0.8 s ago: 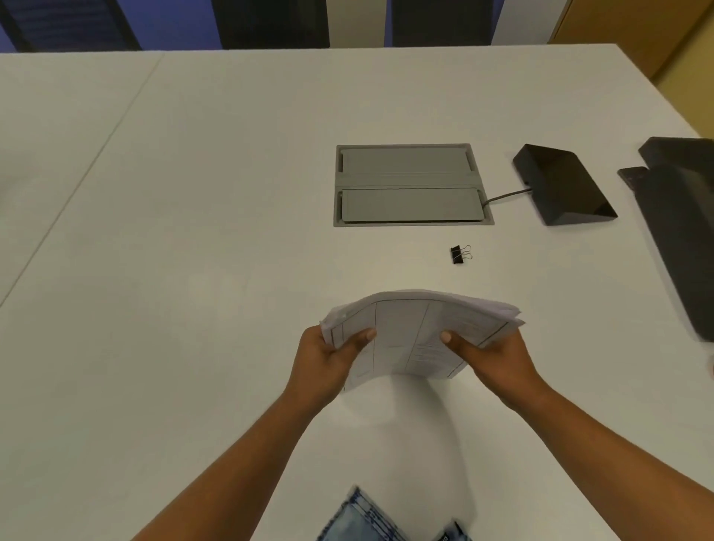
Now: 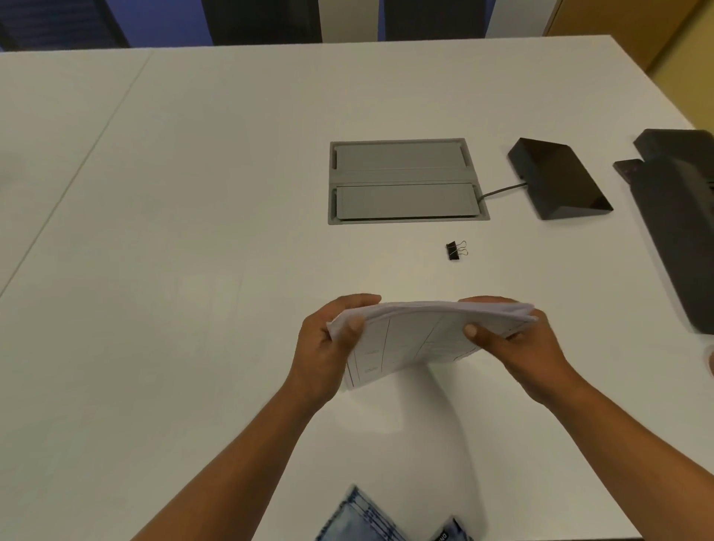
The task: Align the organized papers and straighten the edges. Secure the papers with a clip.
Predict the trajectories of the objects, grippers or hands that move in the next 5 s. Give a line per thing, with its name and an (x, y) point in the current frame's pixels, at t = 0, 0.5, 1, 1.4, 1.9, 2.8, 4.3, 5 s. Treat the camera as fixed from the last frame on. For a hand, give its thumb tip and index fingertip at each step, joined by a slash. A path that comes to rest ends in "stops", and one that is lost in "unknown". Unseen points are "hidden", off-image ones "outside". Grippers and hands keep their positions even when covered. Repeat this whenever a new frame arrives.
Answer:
stack of printed papers: (417, 335) (431, 326) (434, 337) (437, 331) (437, 337) (428, 307) (392, 329) (389, 330)
black binder clip: (454, 251) (454, 251) (454, 251) (454, 251) (454, 251) (454, 251) (453, 242) (425, 246)
left hand: (368, 306)/(382, 302) (380, 330)/(383, 314) (381, 327)/(387, 320) (377, 332)/(385, 328) (377, 343)/(385, 333) (383, 310)/(377, 283) (353, 272)/(362, 261) (354, 271)/(362, 262)
right hand: (465, 328)/(462, 308) (460, 337)/(467, 312) (460, 331)/(465, 308) (453, 341)/(462, 315) (454, 345)/(461, 320) (456, 329)/(464, 301) (455, 238)/(464, 244) (432, 248)/(435, 252)

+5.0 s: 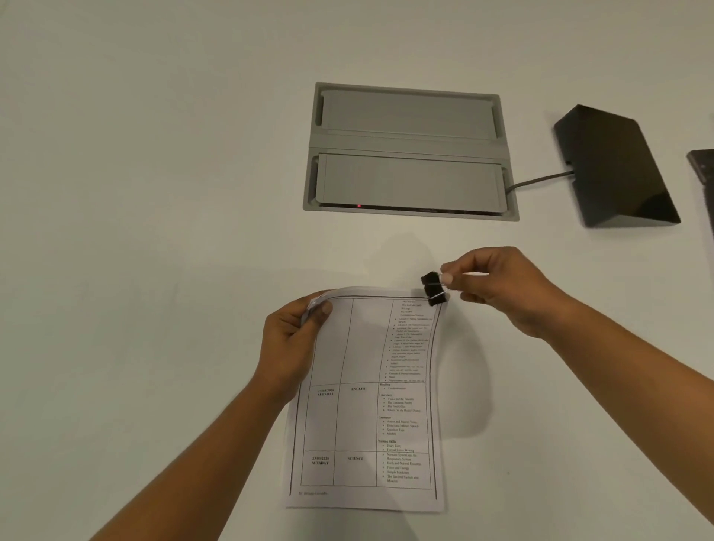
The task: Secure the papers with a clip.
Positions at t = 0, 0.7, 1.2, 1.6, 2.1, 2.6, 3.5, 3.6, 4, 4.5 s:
stack of printed papers: (368, 399) (383, 415) (391, 422) (391, 423) (388, 424) (392, 419) (394, 415) (393, 414) (390, 406) (391, 387)
black binder clip: (434, 288) (386, 323) (365, 332) (374, 330) (366, 327) (373, 306) (374, 312) (371, 311) (360, 301) (344, 284)
left hand: (326, 303)/(339, 290) (347, 312)/(357, 304) (352, 317)/(362, 309) (357, 320)/(368, 309) (357, 320)/(369, 308) (361, 322)/(361, 312) (363, 324)/(361, 322) (361, 321)/(359, 320) (346, 312)/(344, 303) (333, 340)/(335, 337)
right hand: (442, 281)/(446, 282) (397, 323)/(401, 323) (379, 326)/(383, 335) (383, 334)/(389, 315) (373, 336)/(387, 319) (382, 316)/(390, 300) (386, 312)/(380, 292) (383, 319)/(372, 279) (455, 289)/(447, 290) (436, 348)/(428, 338)

